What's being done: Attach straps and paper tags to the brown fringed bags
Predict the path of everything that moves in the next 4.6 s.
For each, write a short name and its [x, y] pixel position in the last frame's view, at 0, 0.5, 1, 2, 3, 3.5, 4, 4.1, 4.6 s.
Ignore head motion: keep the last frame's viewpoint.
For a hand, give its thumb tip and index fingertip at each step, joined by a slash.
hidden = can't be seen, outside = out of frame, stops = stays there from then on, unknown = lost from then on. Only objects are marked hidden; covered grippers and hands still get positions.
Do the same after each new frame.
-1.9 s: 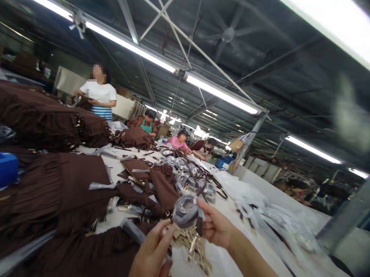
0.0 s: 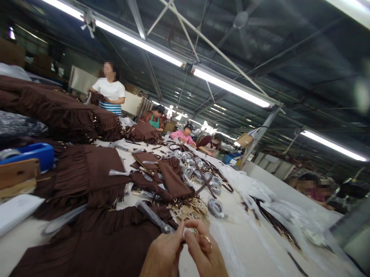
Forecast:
coiled brown strap with gold clasp in plastic wrap: [187, 235] outside outside outside outside outside outside outside outside
brown fringed bag with gold zipper: [107, 242] [107, 242] [111, 250] [114, 242] [127, 230] [128, 228] [127, 230] stops
left hand: [179, 249]/[187, 224] [177, 260]/[185, 244] [131, 246]/[128, 257] [148, 239]/[163, 237] unknown
right hand: [184, 232]/[182, 233] [210, 276]/outside unknown

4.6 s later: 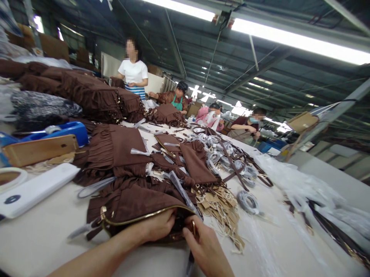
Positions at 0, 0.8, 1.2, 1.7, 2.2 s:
coiled brown strap with gold clasp in plastic wrap: [190, 264] [175, 249] [172, 250] stops
brown fringed bag with gold zipper: [142, 208] [137, 202] stops
left hand: [174, 215]/[180, 218] [183, 211]/[175, 223] [181, 220]/[180, 222] stops
right hand: [186, 228]/[184, 229] [190, 232]/[188, 229] [188, 227]/[187, 221] [188, 221]/[187, 225] [183, 222]/[184, 230]

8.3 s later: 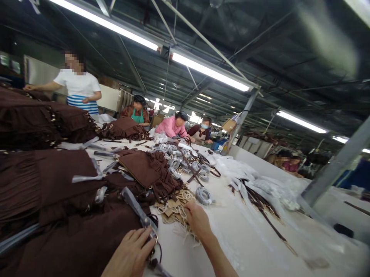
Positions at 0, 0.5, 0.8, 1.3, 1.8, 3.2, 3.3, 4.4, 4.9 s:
brown fringed bag with gold zipper: [92, 245] [84, 243] [83, 245] [81, 248] [85, 249] [63, 274] [63, 274] [60, 275] [59, 273]
brown paper tag with string: hidden hidden hidden [181, 195] [191, 192] [174, 265] [175, 263] [170, 262] [169, 263]
left hand: [137, 261]/[158, 242] [135, 264]/[157, 246] [138, 264]/[156, 248] [137, 268]/[156, 249] [149, 240]/[161, 228] [153, 242]/[161, 249] [154, 243]/[159, 253] [151, 241]/[156, 246] [148, 245]/[152, 249]
right hand: [188, 208]/[184, 212] [178, 205]/[173, 206] [172, 206]/[172, 205] [183, 203]/[184, 203] [188, 187]/[194, 189] [171, 247]/[171, 254] [169, 245]/[168, 250] [164, 242]/[163, 249] [161, 244]/[160, 250]

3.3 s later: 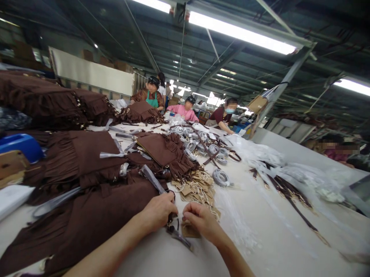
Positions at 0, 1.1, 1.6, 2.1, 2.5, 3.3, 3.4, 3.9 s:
brown paper tag with string: [190, 230] [186, 228] [185, 229] [186, 229] [186, 227] [183, 221] stops
left hand: [171, 212]/[176, 220] [168, 210]/[173, 215] [166, 213]/[170, 216] [167, 203]/[168, 207] [166, 194]/[165, 198] [170, 205]/[171, 209] [170, 205]/[170, 210] [169, 205]/[169, 206]
right hand: [185, 215]/[184, 219] [180, 213]/[179, 218] [178, 213]/[177, 218] [179, 216]/[176, 211] [172, 204]/[169, 207] [171, 199]/[175, 208] [172, 199]/[174, 208] [173, 203]/[174, 207]

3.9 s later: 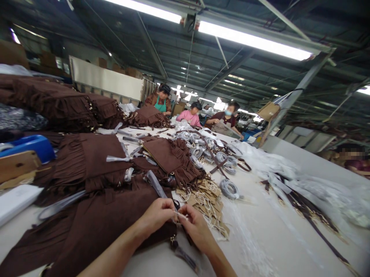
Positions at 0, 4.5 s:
brown fringed bag with gold zipper: [104, 225] [111, 234]
left hand: [173, 216]/[173, 218] [112, 230]/[144, 196]

